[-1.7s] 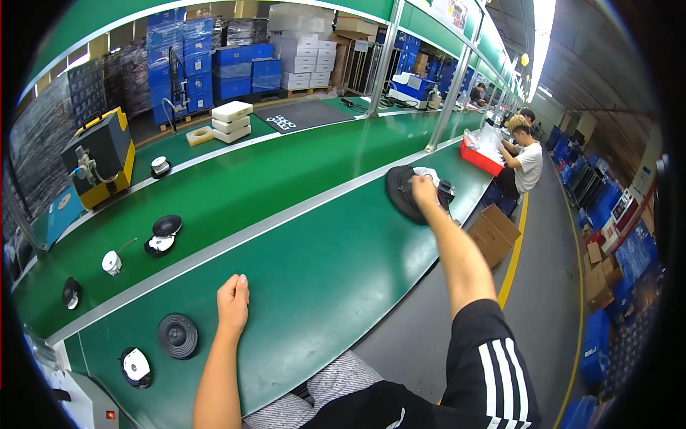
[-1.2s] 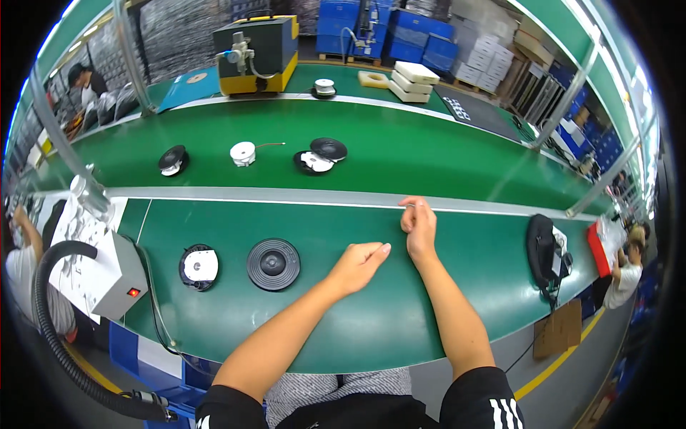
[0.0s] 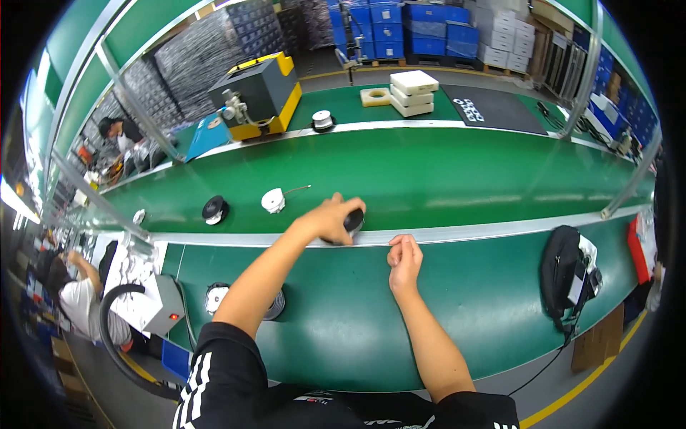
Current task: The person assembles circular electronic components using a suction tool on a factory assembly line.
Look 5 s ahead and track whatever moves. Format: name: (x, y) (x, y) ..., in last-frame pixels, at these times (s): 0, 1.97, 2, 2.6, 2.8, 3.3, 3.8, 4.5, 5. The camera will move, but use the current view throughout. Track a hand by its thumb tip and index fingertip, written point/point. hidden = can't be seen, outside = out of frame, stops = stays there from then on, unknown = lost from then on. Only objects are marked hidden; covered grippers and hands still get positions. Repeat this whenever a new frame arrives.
black round housing with white plate: (349, 219) (243, 408) (241, 407) (220, 405) (219, 403) (207, 402) (200, 403) outside (209, 425)
black round housing with white plate: (334, 233) (309, 304) stops
white motor part with red wire: (273, 201) (320, 205) (321, 204) (323, 197) (300, 292) (237, 402) (228, 393) (220, 407) (221, 405)
left hand: (346, 244)/(361, 212) (221, 410)/(231, 390) (221, 407)/(230, 388) (209, 405)/(213, 386) (205, 403)/(207, 385) (194, 392)/(202, 379) (190, 389)/(197, 377) outside/(199, 416) outside/(196, 409)
right hand: (405, 237)/(391, 246) (318, 209)/(313, 196) (323, 204)/(317, 191) (317, 176)/(320, 174) (316, 243)/(299, 247) (256, 369)/(243, 370) (239, 364)/(230, 368) (214, 391)/(205, 404) (216, 384)/(207, 407)

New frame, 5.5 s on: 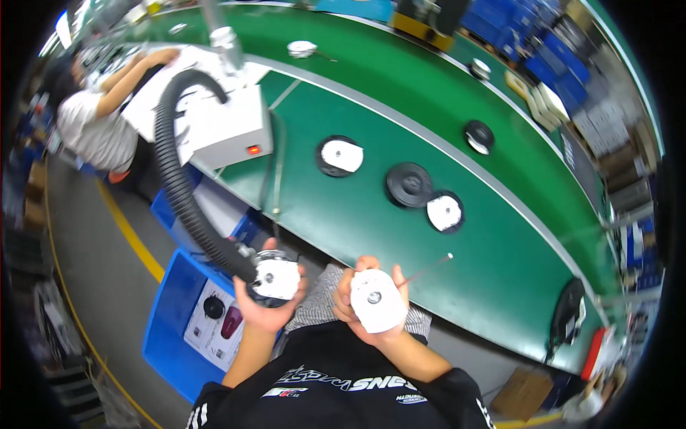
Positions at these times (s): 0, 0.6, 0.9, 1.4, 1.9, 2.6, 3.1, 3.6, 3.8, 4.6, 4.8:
black round housing with white plate: (273, 279) (332, 295) (393, 261) (454, 258) (475, 267) (478, 266) (459, 274) (512, 216) (520, 189) (554, 195) (554, 195)
white motor part with red wire: (377, 300) (466, 258) (496, 240) (478, 264) (483, 274) (481, 277) (476, 281) (520, 226) (527, 193) (556, 187) (556, 187)
black round housing with white plate: (479, 134) (479, 134) (479, 134) (479, 134) (479, 134) (479, 134) (479, 134) (479, 134) (479, 134) (479, 134) (575, 213)
black round housing with white plate: (477, 145) (477, 145) (477, 145) (477, 145) (477, 145) (477, 145) (477, 145) (477, 145) (477, 145) (477, 145) (571, 220)
left hand: (237, 264)/(271, 240) (289, 274)/(327, 255) (328, 239)/(387, 215) (419, 250)/(437, 229) (448, 274)/(450, 237) (457, 281)/(448, 239) (444, 286)/(438, 245) (472, 200)/(467, 187) (481, 158)/(501, 187) (536, 217)/(551, 191) (534, 220)/(546, 200)
right hand: (400, 264)/(362, 266) (455, 240)/(425, 237) (488, 237)/(454, 229) (446, 289)/(461, 253) (450, 302)/(461, 268) (444, 299)/(456, 265) (438, 297)/(447, 245) (522, 255)/(527, 229) (524, 238)/(523, 230) (515, 238)/(507, 235) (513, 238)/(507, 236)

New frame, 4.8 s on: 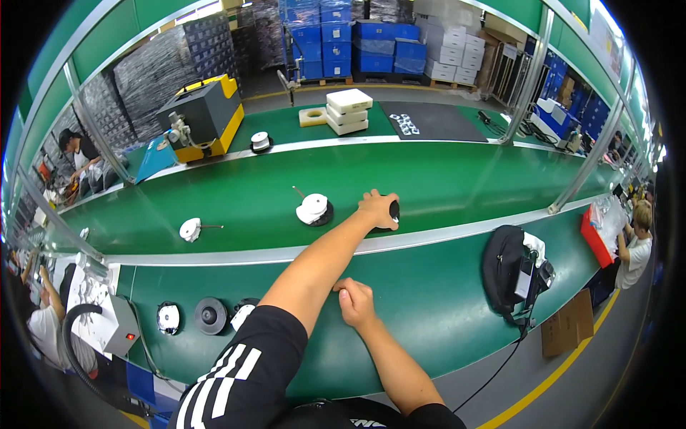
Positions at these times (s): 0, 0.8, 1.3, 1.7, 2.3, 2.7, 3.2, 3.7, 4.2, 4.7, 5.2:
black round housing with white plate: (390, 209) (269, 327) (244, 391) (245, 420) (250, 412) (231, 399) (221, 391) (227, 427) outside (213, 405) outside
black round housing with white plate: (392, 220) (316, 295) stops
white motor part with red wire: (191, 230) (191, 230) (191, 230) (248, 220) (275, 217) (242, 283) (255, 366) (224, 387) (210, 399) (233, 398) (239, 409)
left hand: (393, 232)/(397, 201) (198, 316)/(239, 298) (190, 383)/(202, 368) (196, 409)/(206, 397) (190, 420)/(189, 404) (169, 419)/(167, 402) (162, 415)/(163, 398) outside/(174, 428) outside (158, 414)/(163, 395) outside/(199, 415)
right hand: (341, 290)/(338, 290) (330, 325)/(330, 320) (233, 228)/(223, 214) (234, 230)/(226, 223) (248, 225)/(245, 215) (198, 320)/(199, 295) (199, 369)/(198, 365) (179, 388)/(176, 394) (168, 399)/(169, 417) (180, 387)/(172, 403) (172, 385)/(162, 402)

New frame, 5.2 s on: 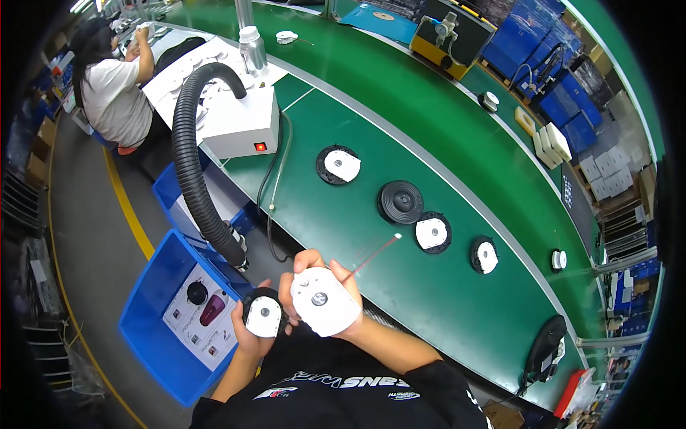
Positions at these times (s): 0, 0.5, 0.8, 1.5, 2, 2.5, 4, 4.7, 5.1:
black round housing with white plate: (265, 313) (326, 294) (385, 277) (404, 264) (401, 264) (419, 254) (515, 195) stops
white motor part with red wire: (324, 301) (403, 303) (446, 298) (418, 272) (414, 272) (427, 261) (520, 193) stops
black round housing with white plate: (401, 202) (401, 202) (401, 202) (401, 202) (401, 202) (401, 202) (399, 202) (366, 214) (338, 244)
left hand: (237, 299)/(269, 282) (252, 273)/(305, 248) (318, 267)/(361, 231) (376, 293)/(389, 236) (368, 271)/(381, 236) (400, 230)/(421, 225) (383, 229)/(423, 189) (337, 177)/(383, 171) (295, 229)/(338, 203)
right hand: (336, 255)/(298, 268) (410, 260)/(374, 267) (479, 272)/(434, 260) (384, 296)/(401, 263) (376, 291)/(394, 234) (417, 276)/(437, 224) (500, 261)/(493, 261) (501, 263)/(493, 262) (437, 170)/(434, 171)

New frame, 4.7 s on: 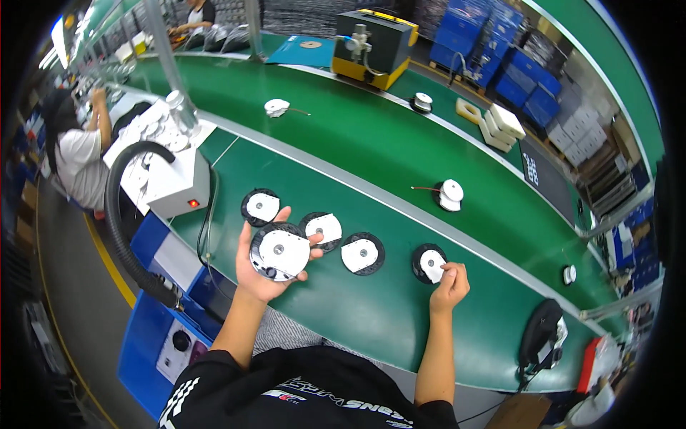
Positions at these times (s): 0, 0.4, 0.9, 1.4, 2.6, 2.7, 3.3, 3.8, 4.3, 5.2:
black round housing with white plate: (280, 251) (256, 282) (266, 282) (264, 277) (200, 319) (200, 315) (198, 314) (171, 345) (176, 339) (201, 318)
white motor part with red wire: (277, 107) (277, 107) (288, 114) (296, 122) (267, 324) (260, 333) (242, 322) (205, 321) (190, 318) (232, 335)
left hand: (246, 222)/(287, 207) (216, 274)/(253, 245) (237, 273)/(270, 258) (238, 264)/(271, 251) (175, 312)/(203, 295) (174, 310)/(200, 292) (171, 307)/(197, 288) (148, 348)/(156, 327) (151, 339)/(164, 320) (175, 305)/(201, 288)
right hand: (450, 268)/(442, 270) (344, 192)/(342, 194) (307, 122)/(284, 112) (297, 130)/(295, 120) (322, 285)/(300, 280) (302, 299)/(283, 297) (270, 288)/(254, 289) (210, 299)/(196, 311) (196, 302)/(188, 319) (276, 302)/(247, 312)

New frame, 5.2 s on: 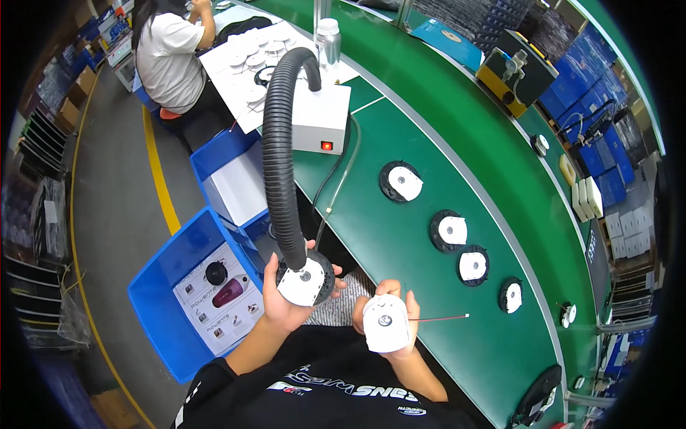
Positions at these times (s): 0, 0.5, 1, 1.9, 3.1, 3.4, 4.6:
black round housing with white plate: (304, 278) (349, 299) (503, 318) (534, 331) (518, 336) (514, 290) (558, 237)
white motor part with red wire: (386, 323) (442, 317) (508, 341) (543, 336) (526, 341) (517, 299) (560, 232)
left hand: (273, 253)/(317, 245) (305, 274)/(339, 264) (418, 285)/(460, 274) (470, 358)/(485, 299) (473, 341)/(475, 301) (492, 257)/(505, 269) (447, 264)/(442, 255)
right hand: (414, 291)/(380, 292) (449, 291)/(427, 286) (522, 325)/(514, 313) (484, 350)/(497, 328) (485, 348)/(500, 308) (532, 333)/(537, 301) (530, 314)/(523, 309)

